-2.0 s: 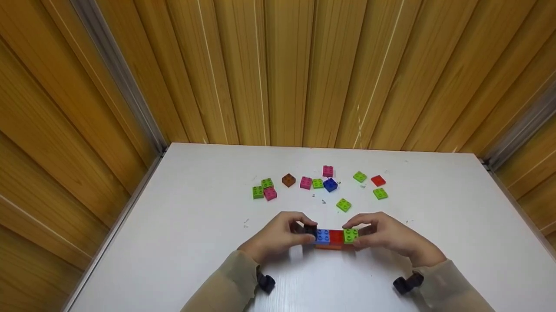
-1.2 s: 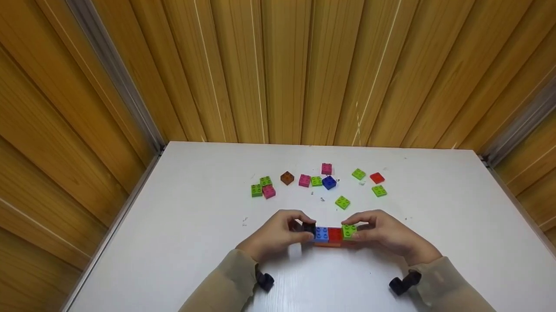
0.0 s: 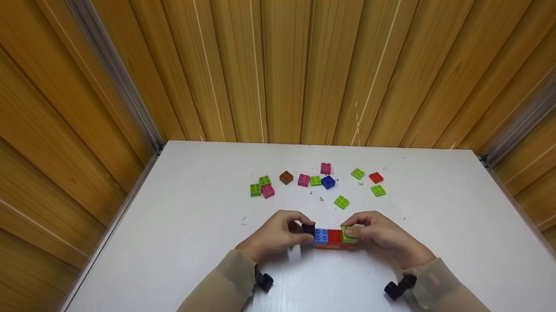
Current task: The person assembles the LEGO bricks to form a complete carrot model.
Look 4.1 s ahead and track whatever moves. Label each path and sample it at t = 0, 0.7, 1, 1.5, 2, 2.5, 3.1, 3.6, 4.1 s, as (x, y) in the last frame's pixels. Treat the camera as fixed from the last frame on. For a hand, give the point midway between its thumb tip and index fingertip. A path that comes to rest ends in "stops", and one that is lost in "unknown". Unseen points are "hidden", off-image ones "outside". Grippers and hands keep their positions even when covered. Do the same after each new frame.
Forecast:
lime green square brick: (255, 190) (255, 190) (255, 190) (255, 190) (256, 189) (255, 189) (260, 183) (283, 192) (299, 201)
left hand: (319, 234) (319, 232) (303, 211) (258, 189) (256, 189) (257, 190) (263, 187) (287, 195) (303, 206)

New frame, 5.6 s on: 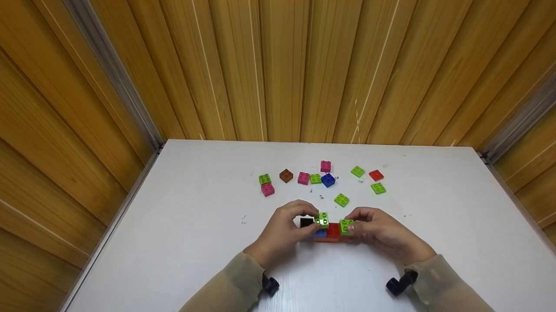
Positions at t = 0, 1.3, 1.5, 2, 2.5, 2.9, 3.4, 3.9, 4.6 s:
right hand: (350, 229) (350, 229) (350, 228) (350, 228) (350, 227) (350, 227) (351, 228) (350, 209) (338, 183)

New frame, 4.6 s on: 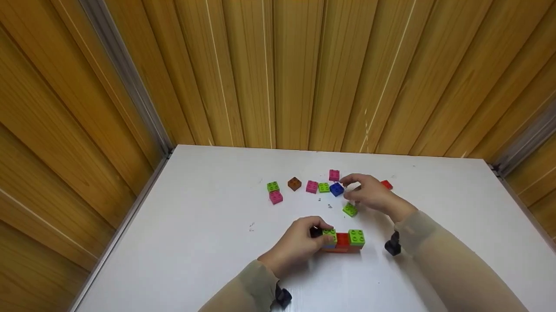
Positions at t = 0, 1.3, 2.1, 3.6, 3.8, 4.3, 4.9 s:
dark blue square brick: (337, 189) (341, 192) (343, 208) (343, 227) (344, 229) (343, 234) (343, 235)
right hand: (346, 193) (346, 195) (348, 210) (349, 231) (348, 232) (348, 238) (348, 239)

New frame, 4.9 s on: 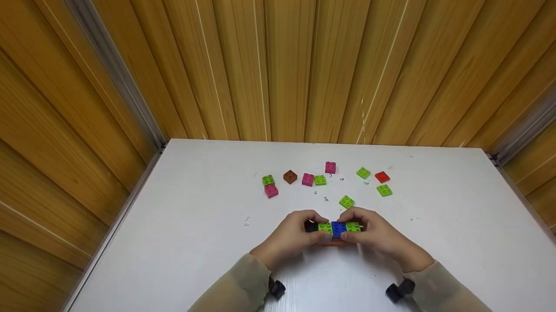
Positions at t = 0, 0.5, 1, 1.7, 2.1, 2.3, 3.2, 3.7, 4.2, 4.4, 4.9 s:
left hand: (334, 233) (335, 233) (335, 233) (336, 232) (335, 233) (335, 233) (274, 191) (272, 193) (277, 196) (280, 196) (283, 196)

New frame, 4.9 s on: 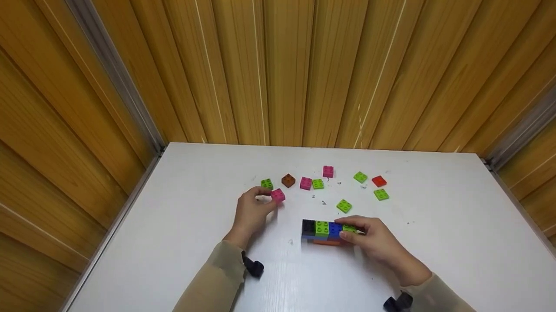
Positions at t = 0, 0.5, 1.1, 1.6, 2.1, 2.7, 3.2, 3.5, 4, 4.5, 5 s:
pink square brick: (278, 196) (289, 197) (307, 206) (314, 213) (316, 216) stops
left hand: (281, 200) (289, 201) (306, 210) (314, 216) (316, 219) (320, 221) stops

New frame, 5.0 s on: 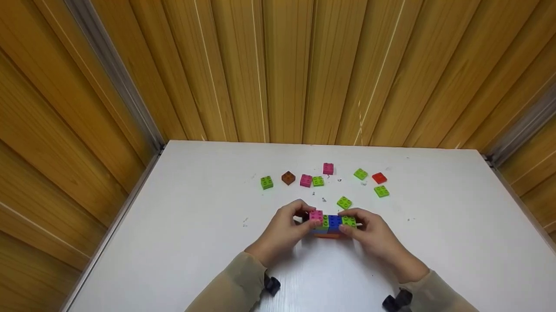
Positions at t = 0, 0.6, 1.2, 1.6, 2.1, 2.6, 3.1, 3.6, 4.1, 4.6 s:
pink square brick: (328, 169) (328, 169) (328, 169) (328, 169) (328, 169) (328, 169) (328, 168) (333, 171) (336, 182) (342, 193)
right hand: (343, 223) (343, 224) (343, 221) (347, 196) (342, 174) (338, 167) (335, 170) (339, 172) (345, 184) (351, 195)

